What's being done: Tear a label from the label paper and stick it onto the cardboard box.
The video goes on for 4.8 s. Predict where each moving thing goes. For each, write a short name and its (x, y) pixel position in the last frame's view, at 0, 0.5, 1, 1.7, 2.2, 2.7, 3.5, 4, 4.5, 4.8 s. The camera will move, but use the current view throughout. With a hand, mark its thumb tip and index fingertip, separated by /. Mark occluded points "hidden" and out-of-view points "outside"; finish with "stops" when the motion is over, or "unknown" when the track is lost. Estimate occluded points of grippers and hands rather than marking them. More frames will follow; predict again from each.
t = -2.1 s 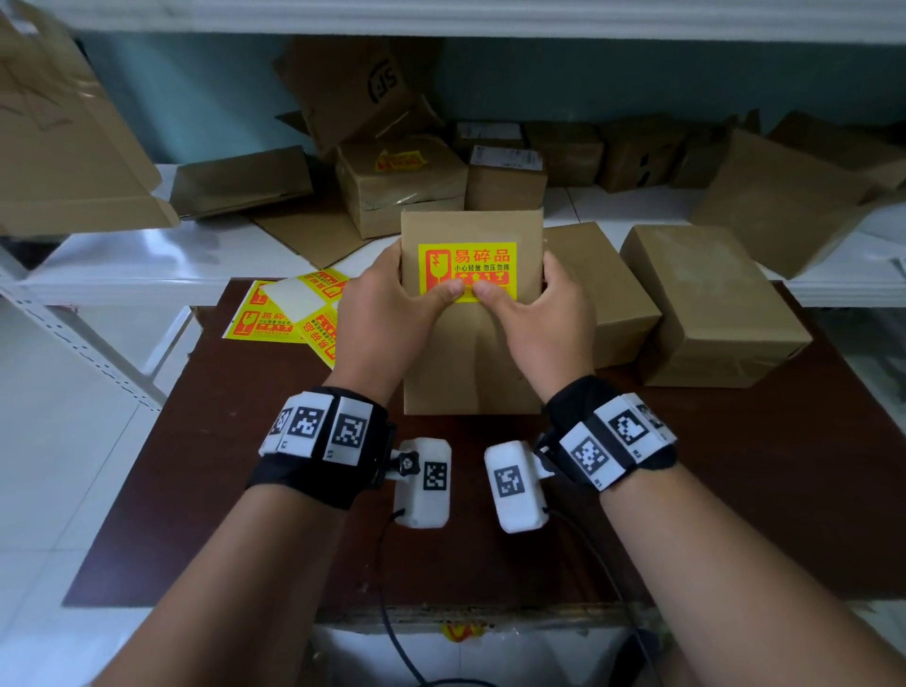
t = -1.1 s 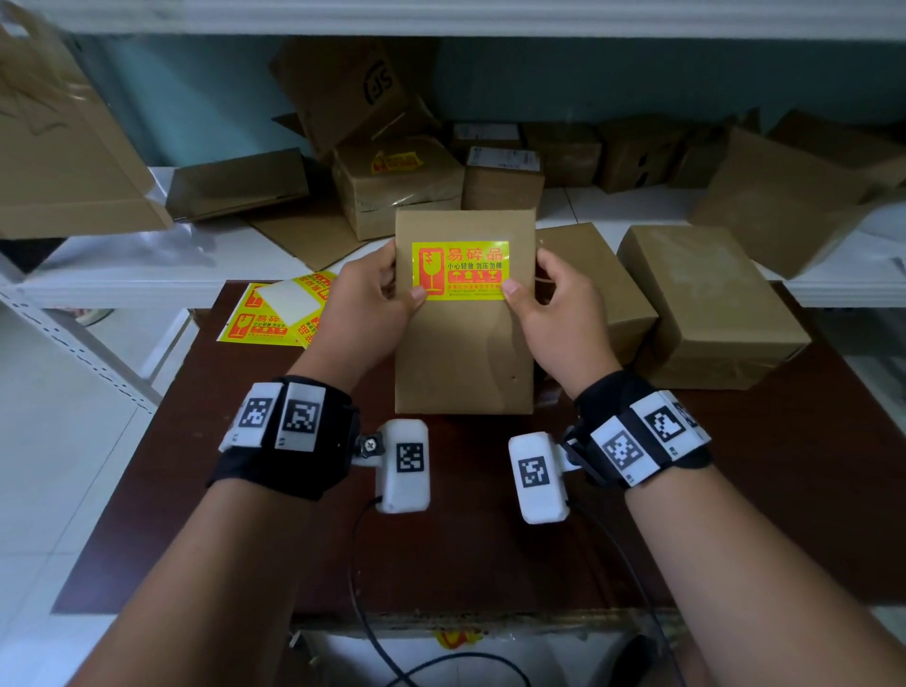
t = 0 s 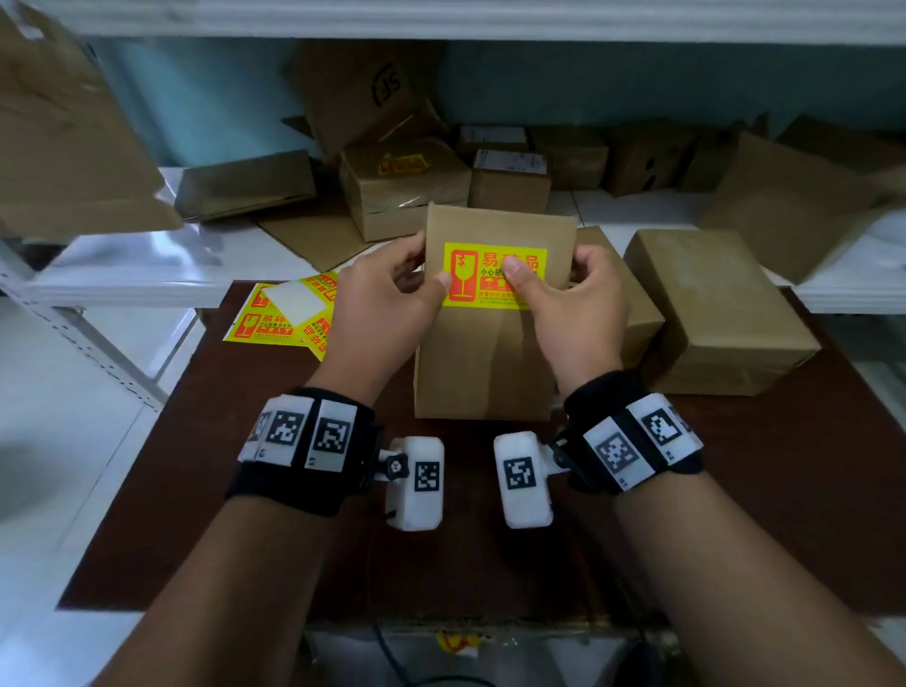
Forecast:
left hand: (446, 274)/(446, 228) (444, 276)/(444, 231) (428, 277)/(431, 240) (459, 253)/(418, 254) (426, 244)/(423, 256) (446, 264)/(419, 246) (439, 291)/(418, 246) (443, 285)/(420, 241) (421, 270)/(439, 246) (428, 251)/(435, 250)
right hand: (510, 255)/(550, 247) (547, 259)/(549, 252) (499, 287)/(532, 252) (490, 257)/(538, 249) (527, 247)/(531, 283) (504, 265)/(513, 258) (505, 283)/(518, 242) (501, 280)/(514, 253) (507, 264)/(529, 254) (530, 250)/(538, 242)

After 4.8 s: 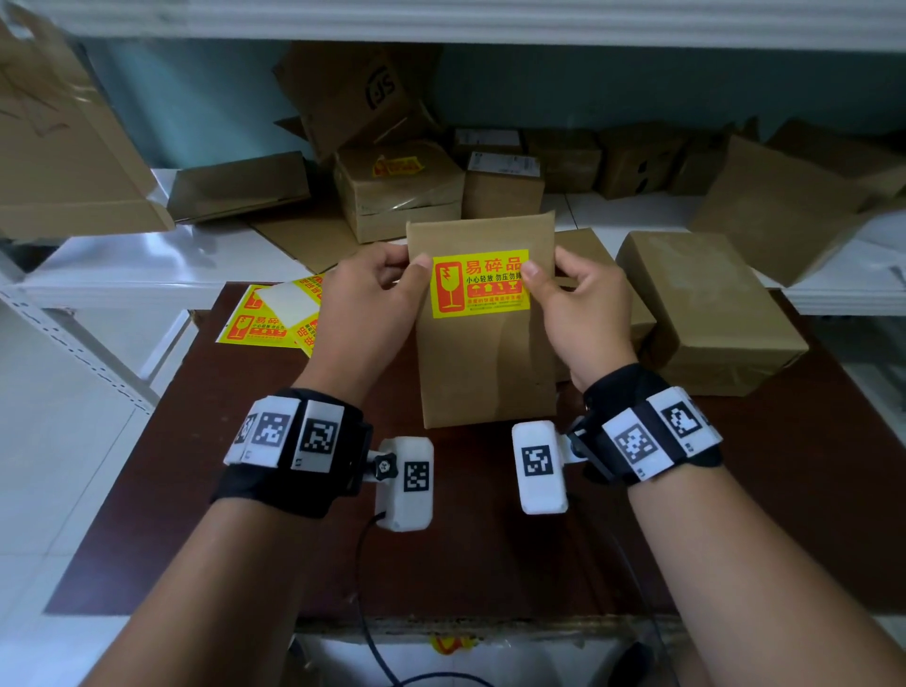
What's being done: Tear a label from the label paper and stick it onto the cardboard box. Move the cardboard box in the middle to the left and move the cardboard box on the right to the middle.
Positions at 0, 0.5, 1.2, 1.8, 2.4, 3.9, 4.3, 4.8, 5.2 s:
cardboard box with yellow fragile label: (484, 320) (480, 328) (479, 303) (451, 300) (453, 316) (462, 310) (469, 311) (591, 304) (591, 304)
brown cardboard box: (607, 296) (607, 296) (607, 296) (607, 296) (607, 296) (578, 291) (593, 227) (513, 238) (382, 277)
left hand: (421, 253)/(428, 251) (447, 253)/(420, 256) (456, 306)/(410, 218) (416, 285)/(371, 262) (458, 327)/(416, 271) (457, 318)/(419, 275) (464, 318)/(430, 275) (404, 255)/(414, 257) (356, 255)/(363, 256)
right hand: (522, 252)/(530, 244) (500, 250)/(532, 260) (529, 271)/(530, 245) (482, 307)/(514, 264) (479, 316)/(492, 272) (590, 282)/(595, 288) (626, 210)/(629, 216) (542, 221)/(547, 219) (431, 283)/(441, 254)

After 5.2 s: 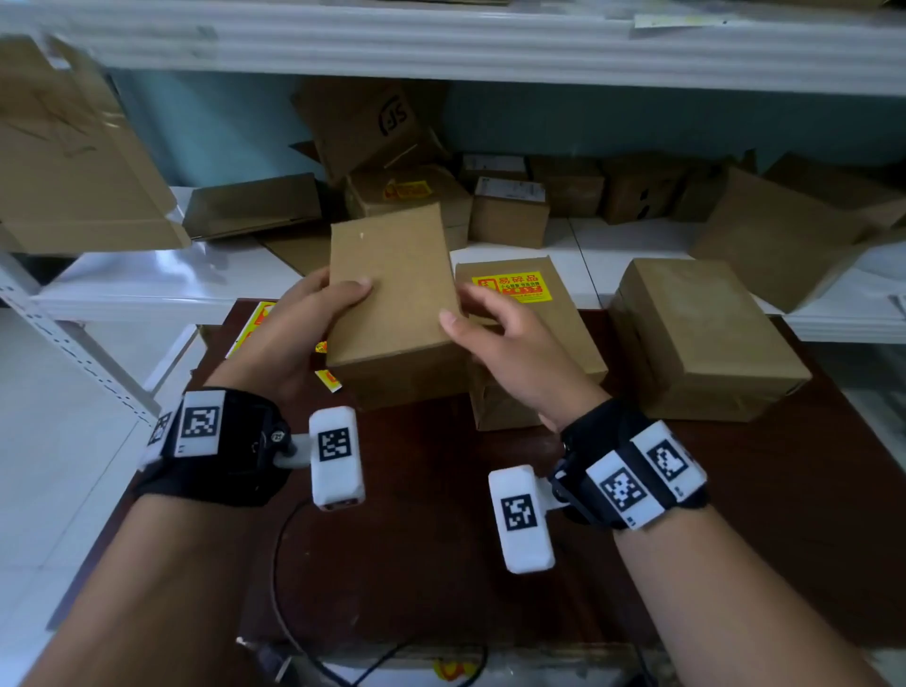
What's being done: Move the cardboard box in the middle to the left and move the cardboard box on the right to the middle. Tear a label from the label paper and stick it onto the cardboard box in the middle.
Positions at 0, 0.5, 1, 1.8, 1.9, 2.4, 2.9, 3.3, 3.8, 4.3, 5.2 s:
brown cardboard box: (399, 305) (434, 341) (466, 367) (469, 381) stops
sheet of yellow fragile labels: (323, 354) (323, 354) (323, 354) (335, 332) (337, 331) (329, 345) (333, 349) (354, 341) (369, 313) (421, 372) (432, 357)
yellow and red fragile label: hidden hidden hidden hidden hidden hidden hidden hidden hidden (468, 331) (498, 354)
left hand: (369, 278)/(374, 278) (407, 315)/(408, 302) (440, 340)/(418, 307) (367, 379)/(361, 360) (368, 382)/(365, 364) (373, 361)/(366, 339) (371, 357)/(365, 341) (354, 323)/(345, 307) (358, 285)/(364, 259) (447, 323)/(455, 285) (371, 305)/(370, 272)
right hand: (442, 307)/(451, 279) (461, 313)/(471, 320) (480, 360)/(518, 329) (494, 365)/(517, 322) (495, 365)/(517, 321) (493, 369)/(515, 326) (490, 368)/(515, 324) (492, 354)/(520, 312) (504, 308)/(508, 282) (473, 327)/(469, 281) (486, 345)/(489, 318)

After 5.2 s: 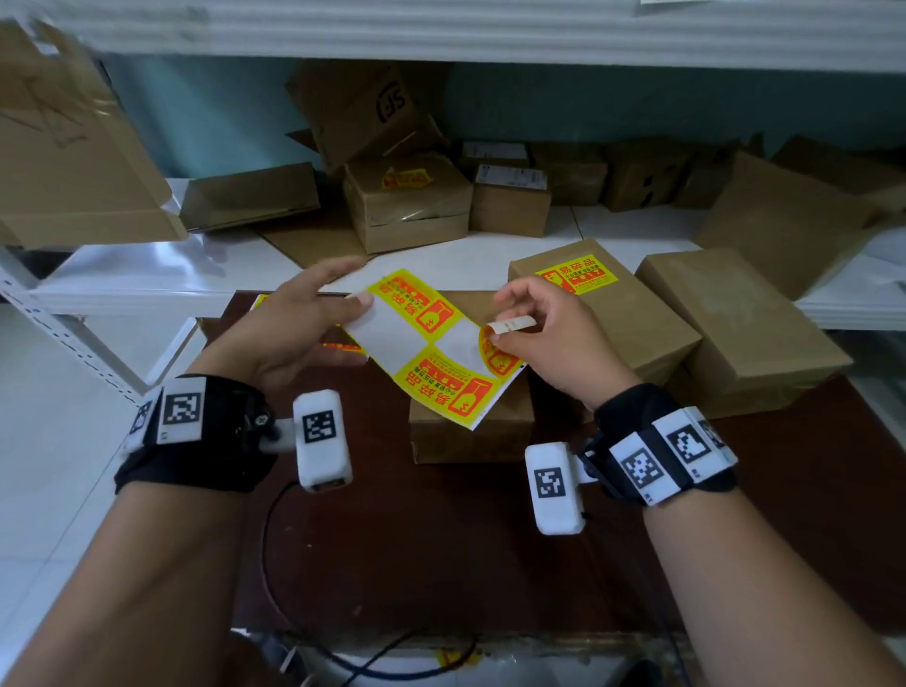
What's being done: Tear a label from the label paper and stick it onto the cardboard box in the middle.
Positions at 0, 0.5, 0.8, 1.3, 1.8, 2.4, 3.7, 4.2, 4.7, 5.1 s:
sheet of yellow fragile labels: (432, 344) (463, 326) (448, 325) (451, 327) (456, 320) (442, 298) (369, 251) (352, 266) (380, 321) (387, 313)
yellow and red fragile label: (500, 344) (498, 341) (470, 355) (474, 346) (479, 338) (453, 334) (435, 303) (464, 309) (482, 327) (477, 339)
left hand: (371, 296)/(369, 262) (405, 315)/(424, 309) (414, 299)/(408, 253) (388, 296)/(402, 286) (399, 294)/(430, 300) (414, 318)/(422, 286) (358, 283)/(348, 248) (337, 293)/(327, 255) (365, 313)/(332, 289) (432, 341)/(421, 287)
right hand: (488, 335)/(491, 307) (488, 323)/(489, 320) (473, 329)/(480, 329) (483, 320)/(488, 317) (488, 309)/(495, 318) (462, 321)/(472, 314) (466, 307)/(450, 304) (475, 308)/(472, 319) (495, 336)/(482, 324) (493, 340)/(479, 336)

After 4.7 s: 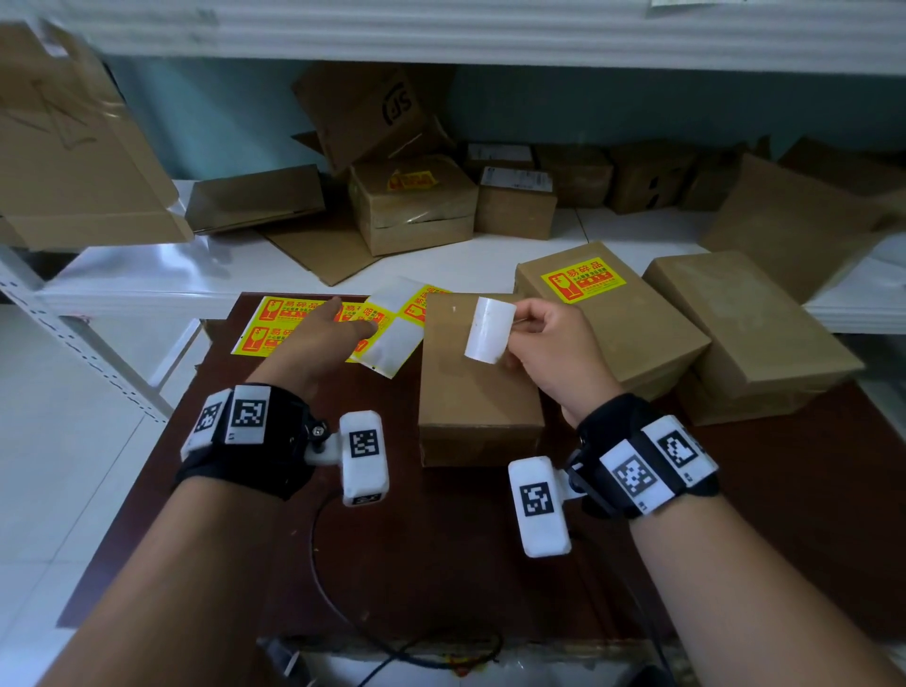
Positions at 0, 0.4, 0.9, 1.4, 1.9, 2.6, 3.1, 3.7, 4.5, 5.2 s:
brown cardboard box: (480, 380) (478, 379) (477, 391) (479, 423) (484, 420) (483, 411) stops
left hand: (372, 315)/(338, 291) (439, 344)/(428, 290) (439, 372)/(437, 305) (444, 333)/(454, 315) (452, 376)/(455, 317) (446, 330)/(460, 297) (485, 312)/(469, 285) (438, 309)/(463, 315) (447, 312)/(432, 272) (444, 329)/(436, 286)
right hand: (503, 339)/(490, 327) (501, 343)/(487, 340) (509, 343)/(503, 338) (506, 333)/(508, 328) (515, 335)/(519, 336) (513, 334)/(514, 333) (504, 325)/(516, 325) (514, 313)/(530, 313) (516, 308)/(529, 312) (508, 323)/(526, 308)

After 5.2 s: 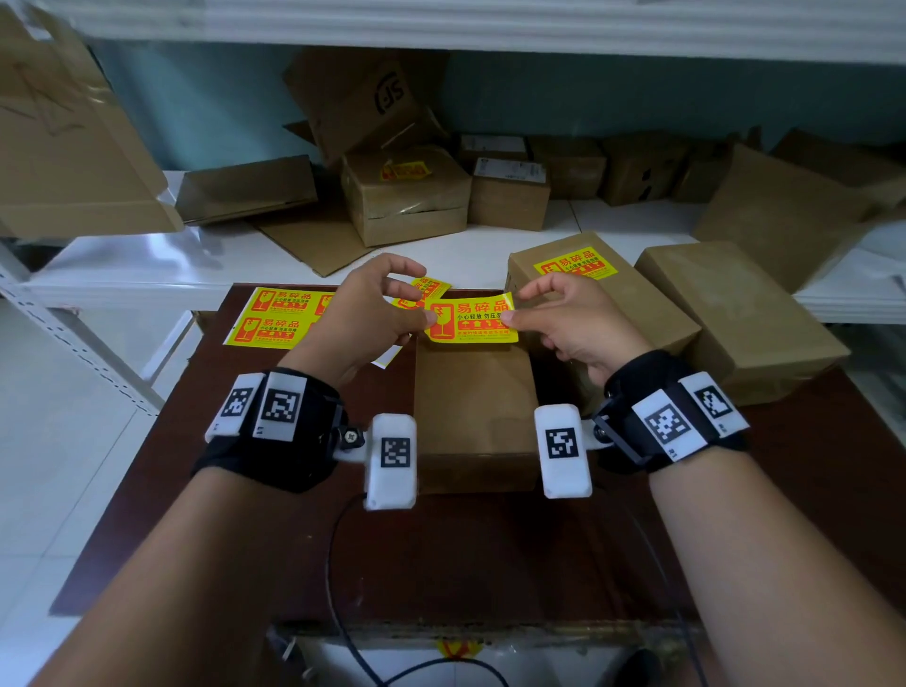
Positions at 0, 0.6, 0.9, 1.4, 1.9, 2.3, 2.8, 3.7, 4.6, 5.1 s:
yellow and red fragile label: (471, 320) (472, 336) (472, 340) (473, 342) stops
left hand: (436, 317)/(428, 274) (437, 331)/(431, 312) (437, 339)/(434, 318) (440, 338)/(436, 324) (442, 341)/(438, 325) (441, 341)/(436, 326) (442, 341)/(439, 327) (441, 344)/(435, 327) (441, 352)/(444, 318) (430, 361)/(436, 313)
right hand: (500, 311)/(518, 296) (495, 334)/(514, 315) (497, 341)/(516, 322) stops

